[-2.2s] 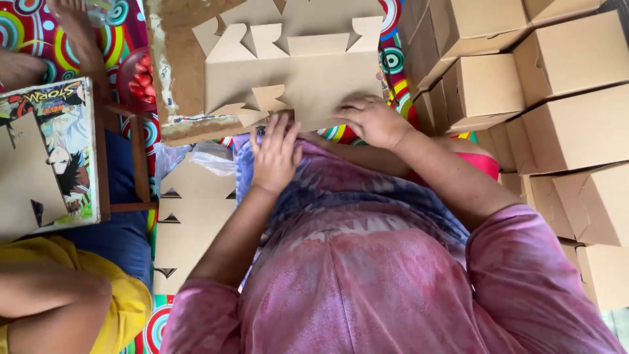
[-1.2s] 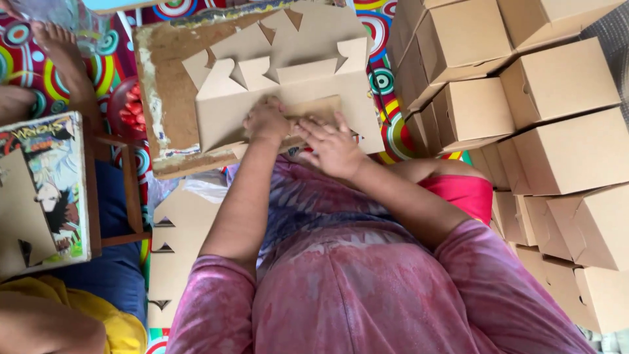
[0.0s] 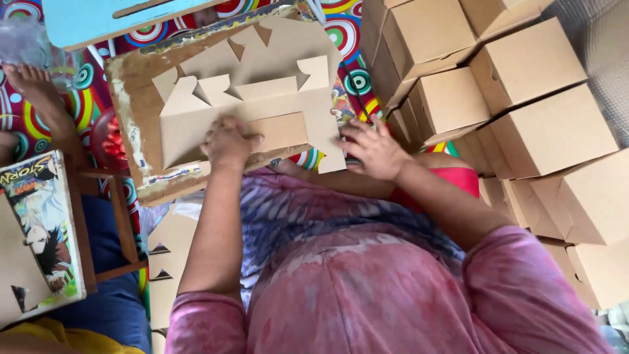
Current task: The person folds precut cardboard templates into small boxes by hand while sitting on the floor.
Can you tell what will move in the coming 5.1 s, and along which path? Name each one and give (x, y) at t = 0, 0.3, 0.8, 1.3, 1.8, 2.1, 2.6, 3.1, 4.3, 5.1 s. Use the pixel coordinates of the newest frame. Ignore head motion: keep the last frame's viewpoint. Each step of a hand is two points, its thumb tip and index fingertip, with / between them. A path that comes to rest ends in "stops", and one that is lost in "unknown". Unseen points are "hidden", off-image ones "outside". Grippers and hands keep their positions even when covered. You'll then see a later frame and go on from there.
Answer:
brown precut cardboard box template: (255, 114) (252, 113) (254, 112) (254, 112) (256, 113) (256, 110) (275, 117) (275, 116) (280, 100) (280, 102)
left hand: (259, 137)/(238, 128) (276, 140)/(266, 125) (318, 152)/(320, 133) (315, 151)/(318, 134) (238, 157)/(209, 135) (264, 134)/(248, 112) (303, 132)/(296, 135) (314, 137)/(309, 140) (306, 126)/(310, 126) (306, 131)/(310, 132)
right hand: (348, 161)/(334, 139) (324, 144)/(329, 138) (325, 128)/(337, 110) (342, 144)/(338, 130) (340, 120)/(347, 103) (349, 118)/(349, 118) (337, 130)/(348, 123) (341, 130)/(337, 127) (329, 131)/(324, 117) (332, 125)/(338, 122)

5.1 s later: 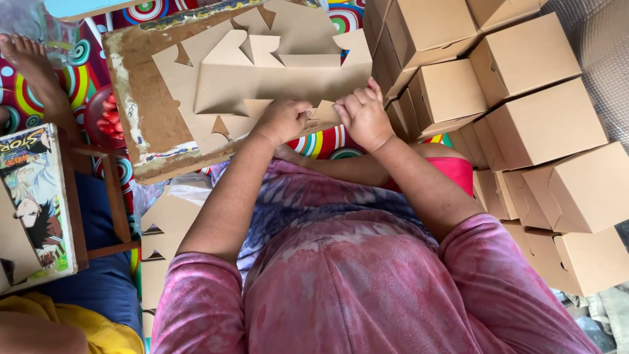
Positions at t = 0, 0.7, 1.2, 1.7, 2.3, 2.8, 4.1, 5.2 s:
brown precut cardboard box template: (283, 81) (286, 82) (285, 83) (274, 78) (270, 79) (272, 77) (270, 81) (286, 55)
left hand: (307, 111)/(311, 113) (312, 112)/(317, 114) (253, 121)/(246, 89) (258, 107)/(258, 109) (284, 118)/(289, 119) (267, 108)/(278, 107) (271, 117)/(279, 116) (283, 98)/(290, 97)
right hand: (333, 107)/(340, 104) (331, 111)/(334, 111) (329, 112)/(325, 102) (327, 124)/(328, 106) (311, 127)/(310, 111) (302, 133)/(311, 122) (309, 115)/(311, 123) (305, 104)/(310, 103)

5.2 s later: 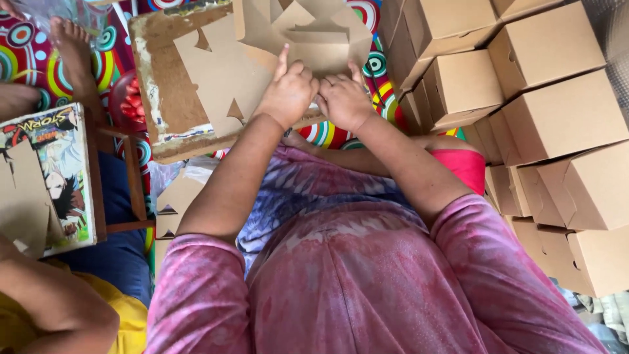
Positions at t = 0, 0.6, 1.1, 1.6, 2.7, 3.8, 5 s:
brown precut cardboard box template: (303, 47) (292, 56) (298, 50) (315, 54) stops
left hand: (298, 90)/(305, 89) (325, 118)/(302, 106) (255, 108)/(242, 75) (265, 80)/(268, 86) (299, 82)/(294, 84) (291, 90)/(295, 94) (293, 94)/(299, 97)
right hand: (320, 96)/(325, 96) (313, 86)/(309, 78) (320, 93)/(318, 89) (351, 100)/(349, 98) (342, 104)/(345, 107) (330, 94)/(333, 103) (324, 101)/(328, 112)

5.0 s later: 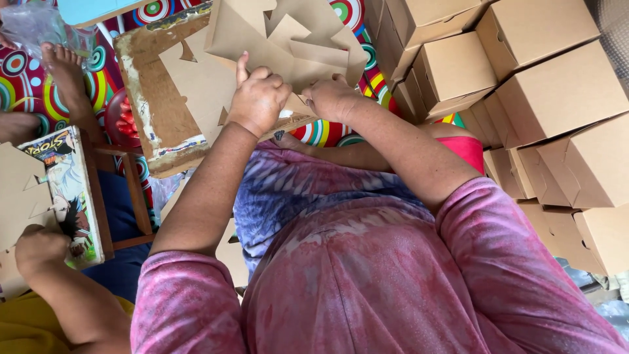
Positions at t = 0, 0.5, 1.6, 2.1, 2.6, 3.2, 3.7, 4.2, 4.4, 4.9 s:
brown precut cardboard box template: (290, 54) (287, 54) (283, 59) (287, 56) (297, 51) (296, 59) (296, 64) (280, 56) (279, 63) (292, 62)
left hand: (276, 95)/(282, 98) (272, 94)/(279, 96) (277, 97)/(282, 102) (287, 102)/(295, 97) (302, 100)/(302, 101) (280, 132)/(237, 117) (289, 102)/(267, 94) (265, 90)/(257, 80) (250, 64)/(239, 55) (276, 144)/(243, 136)
right hand: (308, 99)/(313, 110) (306, 101)/(312, 111) (298, 103)/(308, 109) (320, 106)/(326, 94) (320, 112)/(327, 107) (310, 122)/(305, 98) (327, 119)/(326, 91) (338, 140)/(332, 119) (354, 140)/(348, 127) (369, 128)/(361, 125)

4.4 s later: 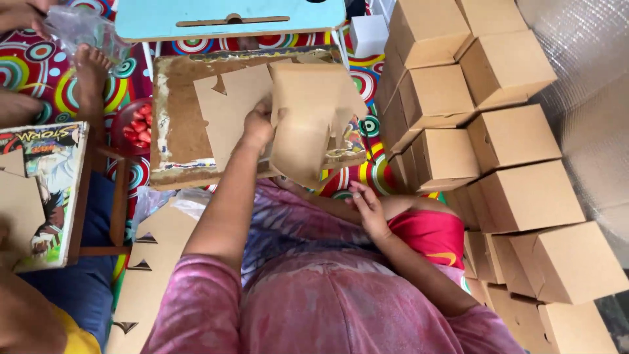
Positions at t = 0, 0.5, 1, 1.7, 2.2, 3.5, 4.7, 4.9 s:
brown precut cardboard box template: (310, 116) (321, 118) (326, 107) (334, 110) (336, 118) (339, 123) (340, 113) (341, 115)
left hand: (281, 110)/(273, 101) (289, 182)/(260, 168) (279, 120)/(263, 97) (315, 142)/(316, 123) (330, 153)/(326, 151) (331, 150)/(329, 157) (322, 149)/(327, 149) (323, 148)/(328, 148)
right hand: (356, 194)/(353, 182) (370, 187)/(362, 183) (349, 198)/(348, 192) (340, 171)/(349, 138) (344, 152)/(349, 144) (351, 148)/(350, 143) (342, 142)/(337, 136) (342, 147)/(339, 143)

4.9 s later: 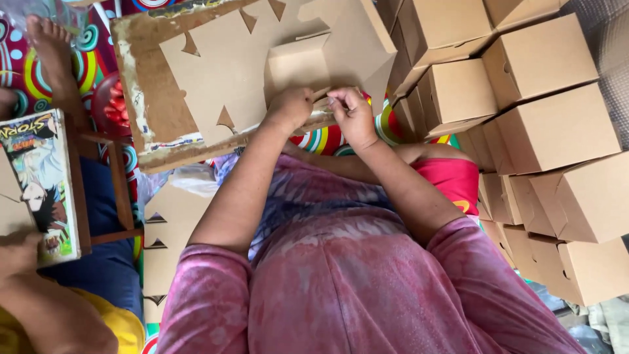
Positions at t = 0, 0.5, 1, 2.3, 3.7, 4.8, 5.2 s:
left hand: (311, 103)/(318, 103) (314, 99)/(319, 97) (315, 107)/(321, 106) (325, 100)/(330, 100) (298, 124)/(301, 117) (312, 107)/(316, 106) (325, 110)/(328, 105)
right hand: (332, 99)/(328, 95) (329, 89)/(322, 82) (335, 95)/(326, 85) (331, 102)/(329, 99) (336, 107)/(322, 90) (336, 93)/(338, 94) (333, 95)/(340, 96)

